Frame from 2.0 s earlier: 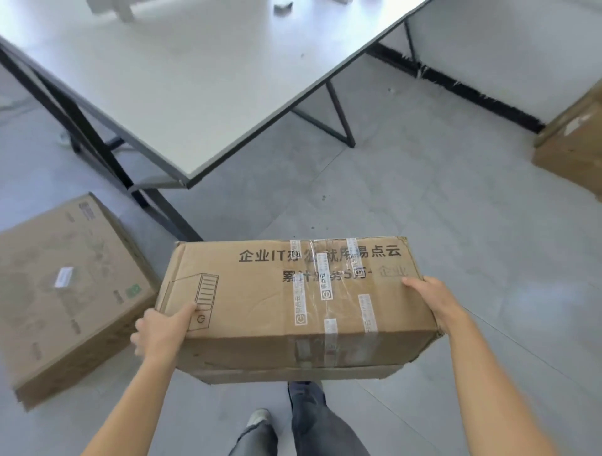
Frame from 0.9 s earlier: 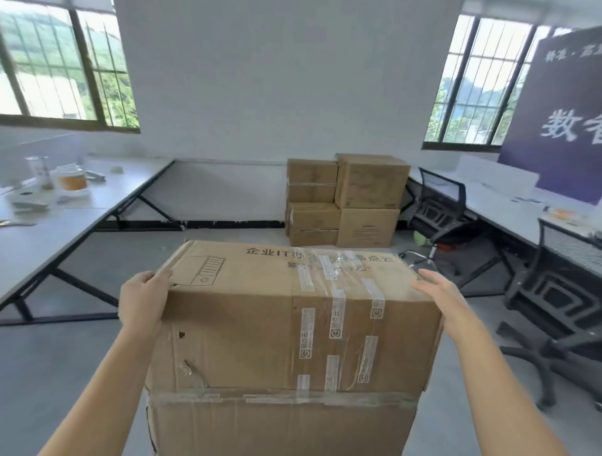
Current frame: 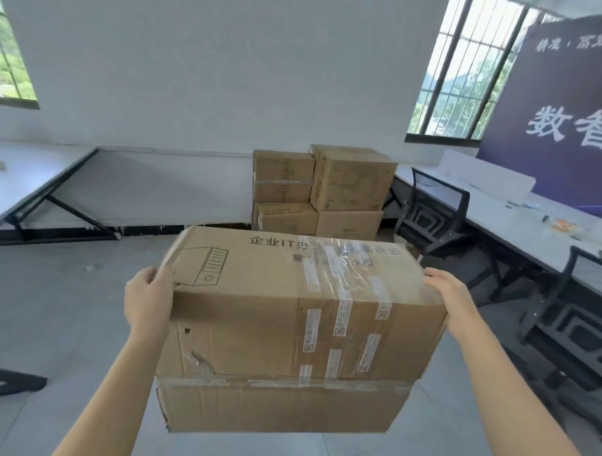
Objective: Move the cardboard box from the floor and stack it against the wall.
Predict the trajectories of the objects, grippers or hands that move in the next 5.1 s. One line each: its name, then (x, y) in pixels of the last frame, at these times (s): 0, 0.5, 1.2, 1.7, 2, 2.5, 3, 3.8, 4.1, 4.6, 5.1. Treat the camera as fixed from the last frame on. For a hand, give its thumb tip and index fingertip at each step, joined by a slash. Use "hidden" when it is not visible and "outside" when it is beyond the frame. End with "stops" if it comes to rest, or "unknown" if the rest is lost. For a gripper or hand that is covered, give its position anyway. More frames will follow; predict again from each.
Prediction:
taped cardboard box with computer drawing: (293, 320) (306, 246) (275, 197) (291, 183) (297, 173) (286, 156) (287, 160) (288, 161) (289, 160) (294, 161) (294, 161)
left hand: (166, 266)/(169, 275) (232, 206)/(234, 211) (220, 172)/(223, 178) (247, 170)/(250, 174) (256, 171)/(258, 173) (251, 160)/(246, 160) (259, 165)/(257, 165) (261, 162)/(259, 166) (262, 162)/(257, 166) (256, 167)/(257, 170) (271, 186)/(270, 188)
right hand: (423, 276)/(420, 266) (377, 219)/(376, 216) (322, 181)/(326, 179) (330, 181)/(334, 179) (328, 170)/(330, 168) (313, 154)/(314, 150) (308, 160)/(312, 157) (296, 171)/(295, 162) (298, 177)/(298, 167) (277, 173)/(273, 163) (267, 175)/(260, 176)

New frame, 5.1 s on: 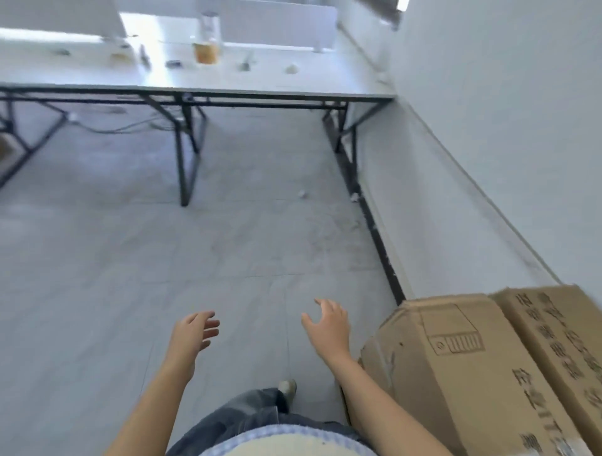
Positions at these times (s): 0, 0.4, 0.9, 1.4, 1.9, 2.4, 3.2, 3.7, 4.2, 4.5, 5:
left hand: (209, 312)/(217, 315) outside unknown
right hand: (304, 308)/(315, 293) (177, 426)/(185, 395) outside outside unknown

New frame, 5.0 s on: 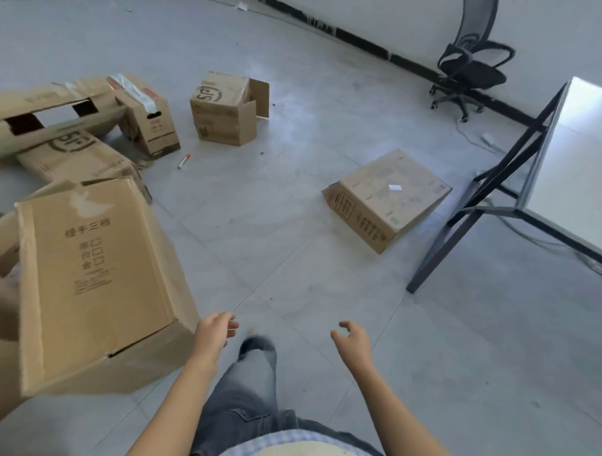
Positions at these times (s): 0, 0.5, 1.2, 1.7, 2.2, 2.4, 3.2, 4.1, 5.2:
narrow cardboard box with loose flaps: (388, 198) (388, 198) (388, 198) (388, 198) (388, 198) (388, 198) (387, 188) (386, 144) (393, 172)
left hand: (230, 315)/(236, 318) (286, 162)/(290, 163) (330, 120)/(335, 121) (329, 99)/(333, 97) (342, 112)/(346, 110) (342, 147)/(345, 145) (332, 170)/(334, 172) (359, 125)/(354, 129) (367, 160)/(366, 152)
right hand: (334, 328)/(342, 321) (366, 207)/(372, 207) (389, 127)/(390, 130) (385, 117)/(387, 123) (393, 117)/(393, 122) (388, 142)/(388, 146) (368, 170)/(372, 170) (385, 125)/(398, 130) (394, 156)/(408, 157)

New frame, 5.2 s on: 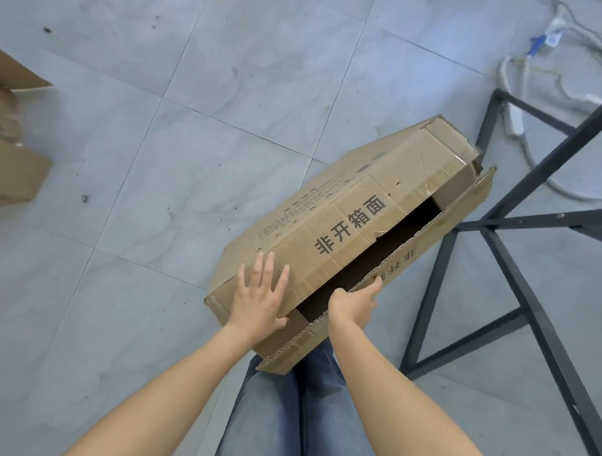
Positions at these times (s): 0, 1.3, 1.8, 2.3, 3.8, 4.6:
narrow cardboard box with loose flaps: (348, 240) (304, 400) outside outside outside outside
left hand: (276, 344)/(272, 281) outside outside unknown
right hand: (343, 295)/(377, 276) outside outside unknown

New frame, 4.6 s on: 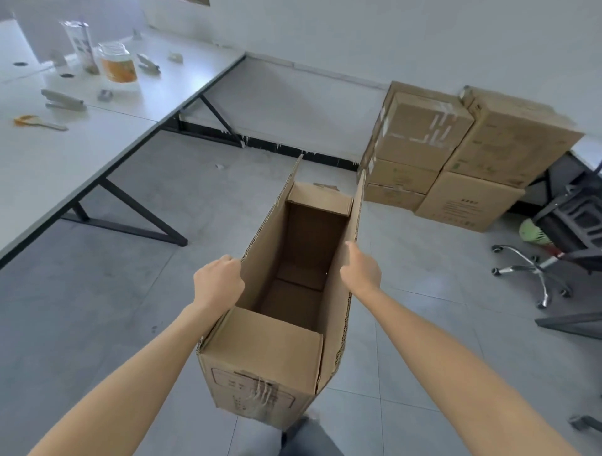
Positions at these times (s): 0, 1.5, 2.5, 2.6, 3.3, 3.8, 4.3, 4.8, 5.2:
narrow cardboard box with loose flaps: (284, 301) (285, 126) (323, 97) (323, 97) (336, 101) (334, 112) (332, 122) stops
left hand: (225, 273)/(230, 279) (275, 95)/(276, 100) (308, 76)/(309, 80) (310, 77)/(311, 81) (319, 89)/(323, 92) (317, 109)/(314, 107) (307, 124)/(295, 119) stops
right hand: (355, 263)/(350, 236) (310, 123)/(312, 125) (329, 97)/(330, 100) (330, 96)/(331, 99) (332, 106)/(333, 107) (336, 118)/(334, 115) (341, 128)/(347, 124) (345, 129)/(349, 127) (345, 124)/(349, 121)

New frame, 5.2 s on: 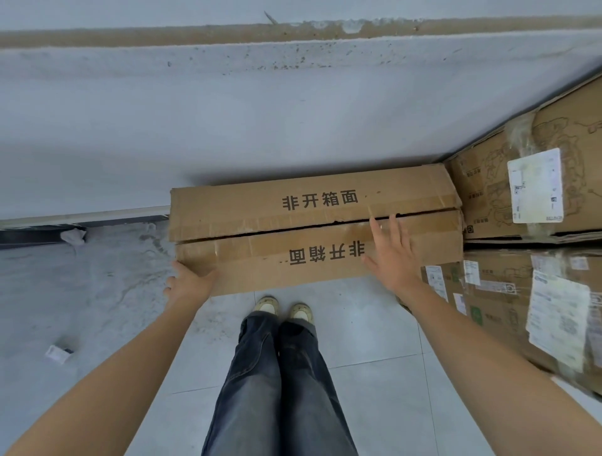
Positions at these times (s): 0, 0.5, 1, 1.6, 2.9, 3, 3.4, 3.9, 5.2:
narrow cardboard box with loose flaps: (317, 229) (356, 277) (356, 277) (356, 277) hidden hidden hidden hidden hidden
left hand: (216, 267)/(171, 261) (182, 336)/(134, 302) (354, 232)/(347, 219) outside outside outside outside unknown
right hand: (363, 251)/(375, 213) (380, 316)/(400, 274) outside outside outside outside outside unknown

